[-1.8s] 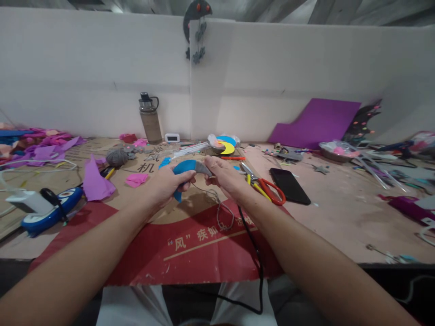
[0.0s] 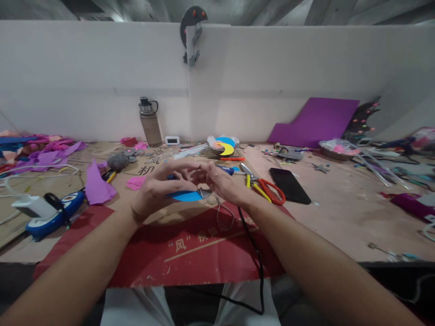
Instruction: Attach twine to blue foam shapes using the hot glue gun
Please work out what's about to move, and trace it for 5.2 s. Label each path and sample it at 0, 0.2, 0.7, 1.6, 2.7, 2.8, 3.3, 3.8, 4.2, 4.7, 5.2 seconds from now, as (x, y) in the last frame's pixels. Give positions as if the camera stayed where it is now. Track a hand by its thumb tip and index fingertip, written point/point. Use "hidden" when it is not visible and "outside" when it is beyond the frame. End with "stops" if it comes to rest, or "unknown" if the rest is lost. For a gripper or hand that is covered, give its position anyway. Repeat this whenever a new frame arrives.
blue foam crescent: (188, 195) (189, 197) (188, 171) (183, 168) (138, 150) (129, 148) (140, 149) (150, 155) (151, 156) (152, 160) (155, 160)
blue hot glue gun: (230, 171) (230, 171) (230, 171) (230, 171) (230, 171) (230, 171) (230, 171) (221, 169) (222, 152) (199, 163) (194, 166)
length of gray twine: (222, 211) (222, 212) (222, 210) (222, 213) hidden hidden (180, 236) stops
left hand: (193, 198)/(197, 192) (191, 197)/(197, 194) (183, 167)/(173, 148) (192, 171)/(191, 177) (151, 150)/(147, 151) (143, 147)/(140, 148) (150, 149)/(148, 149) (162, 153)/(160, 157) (164, 156)/(159, 160) (164, 159)/(160, 164) (166, 160)/(163, 164)
right hand: (208, 161)/(187, 174) (199, 180)/(194, 193) (199, 173)/(206, 180) (198, 171)/(202, 169) (182, 199)/(179, 203) (179, 206)/(176, 210) (210, 164)/(211, 174) (220, 176)/(226, 177) (220, 164)/(221, 159) (202, 175)/(202, 161) (200, 180)/(198, 161)

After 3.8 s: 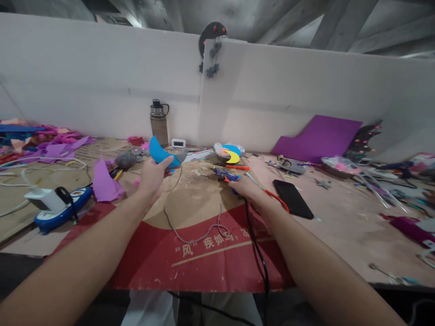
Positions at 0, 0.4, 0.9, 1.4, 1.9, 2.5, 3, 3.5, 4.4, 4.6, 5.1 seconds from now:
blue foam crescent: (162, 157) (163, 158) (163, 161) (166, 162) (167, 161) (172, 162) (170, 162) (170, 162) (171, 162) (173, 162) (175, 164)
blue hot glue gun: (230, 177) (234, 161) (214, 171) (208, 173) (209, 173) (212, 171) (211, 171) (211, 171) (212, 169) (214, 169) (217, 168)
left hand: (174, 156)/(171, 159) (175, 158)/(170, 162) (175, 161)/(170, 166) (177, 163)/(173, 166) (179, 164)/(175, 167) (182, 166)/(179, 170) (181, 165)/(177, 169) (181, 165)/(177, 168) (180, 166)/(178, 172) (182, 167)/(179, 174) (184, 167)/(179, 175)
right hand: (226, 183)/(232, 184) (229, 171)/(230, 166) (212, 181)/(212, 167) (209, 186)/(208, 167) (210, 185)/(209, 166) (210, 182)/(211, 162) (210, 184)/(210, 164) (210, 184)/(210, 164) (212, 183)/(210, 165) (212, 182)/(211, 166) (214, 182)/(213, 170)

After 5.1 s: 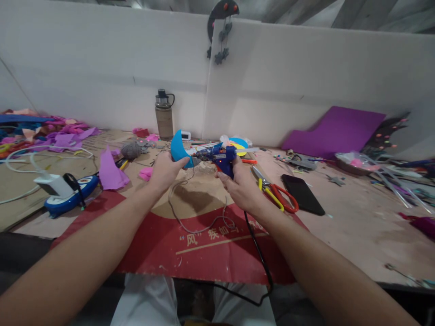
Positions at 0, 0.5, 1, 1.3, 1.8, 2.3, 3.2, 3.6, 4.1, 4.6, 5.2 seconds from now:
blue foam crescent: (180, 154) (179, 154) (178, 155) (177, 152) (182, 154) (182, 156) (196, 163) (200, 165) (201, 166) (209, 162) (207, 180)
blue hot glue gun: (224, 157) (226, 157) (229, 164) (232, 166) (240, 173) stops
length of gray twine: (193, 232) (193, 231) (195, 231) (194, 231) (194, 231) (207, 227) (215, 222) (216, 220) (217, 218) (217, 217) (217, 221)
left hand: (189, 157)/(184, 166) (189, 158)/(184, 165) (187, 158)/(183, 162) (188, 155)/(183, 159) (194, 156)/(189, 160) (194, 159)/(189, 163) (208, 169)/(202, 172) (210, 173)/(204, 177) (211, 172)/(206, 173) (198, 156)/(202, 172) (207, 166)/(205, 169)
right hand: (219, 173)/(219, 160) (221, 170)/(222, 165) (229, 166)/(228, 170) (232, 168)/(234, 170) (199, 173)/(204, 169) (206, 169)/(203, 175) (210, 165)/(211, 170) (211, 167)/(216, 174) (214, 172)/(217, 171) (215, 163)/(217, 167) (210, 170)/(215, 175)

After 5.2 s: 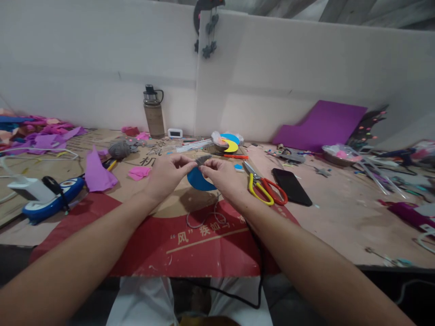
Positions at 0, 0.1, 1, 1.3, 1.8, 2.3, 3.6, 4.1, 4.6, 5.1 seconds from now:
blue foam crescent: (196, 177) (197, 180) (193, 181) (196, 173) (180, 162) (164, 154) (163, 152) (167, 153) (169, 154) (171, 155)
blue hot glue gun: (226, 169) (226, 169) (226, 169) (226, 169) (226, 169) (226, 169) (219, 141) (208, 152) (206, 153) (210, 152)
length of gray twine: (207, 218) (207, 218) (207, 217) (207, 216) (207, 216) (207, 217) (196, 222) stops
left hand: (196, 164)/(195, 167) (196, 164)/(194, 167) (190, 151)/(192, 153) (206, 169)/(203, 170) (192, 159)/(187, 161) (177, 152)/(172, 150) (177, 155)/(168, 154) (180, 157)/(172, 156) (179, 159)/(175, 157) (182, 162)/(178, 160)
right hand: (199, 167)/(205, 172) (199, 167)/(203, 172) (197, 170)/(206, 175) (202, 162)/(210, 168) (197, 166)/(194, 169) (188, 183)/(190, 191) (215, 161)/(215, 152) (206, 167)/(205, 154) stops

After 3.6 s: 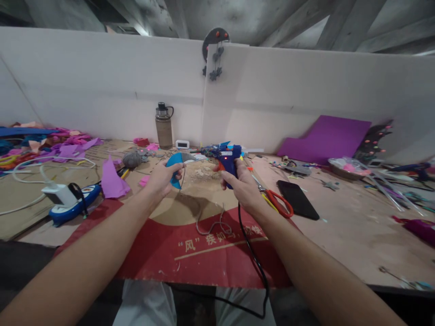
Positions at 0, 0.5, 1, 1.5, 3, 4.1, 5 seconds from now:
blue foam crescent: (175, 162) (178, 164) (179, 164) (182, 165) stops
blue hot glue gun: (226, 155) (217, 164) (215, 165) (219, 165) (217, 165) (219, 165) (221, 163)
left hand: (187, 165)/(179, 165) (189, 168)/(182, 166) (189, 169)/(185, 167) (191, 172)/(188, 170) (191, 171)/(186, 169) (191, 173)/(188, 170) (193, 174)/(188, 173)
right hand: (222, 172)/(222, 163) (214, 177)/(212, 166) (212, 178)/(212, 166) (214, 176)/(214, 165) (214, 178)/(213, 165) (216, 177)/(213, 164) (218, 176)/(217, 169)

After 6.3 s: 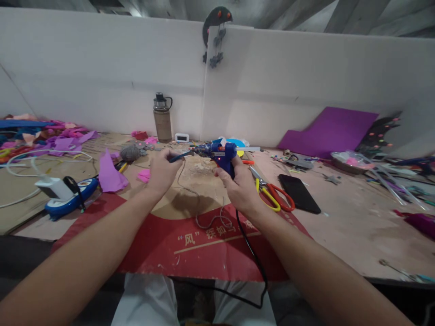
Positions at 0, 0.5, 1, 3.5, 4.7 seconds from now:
blue foam crescent: (178, 158) (176, 155) (176, 154) (172, 151) (182, 157)
left hand: (183, 160)/(180, 160) (175, 157)/(178, 155) (181, 159)/(178, 159) (175, 155)/(175, 152) (186, 164)/(182, 165)

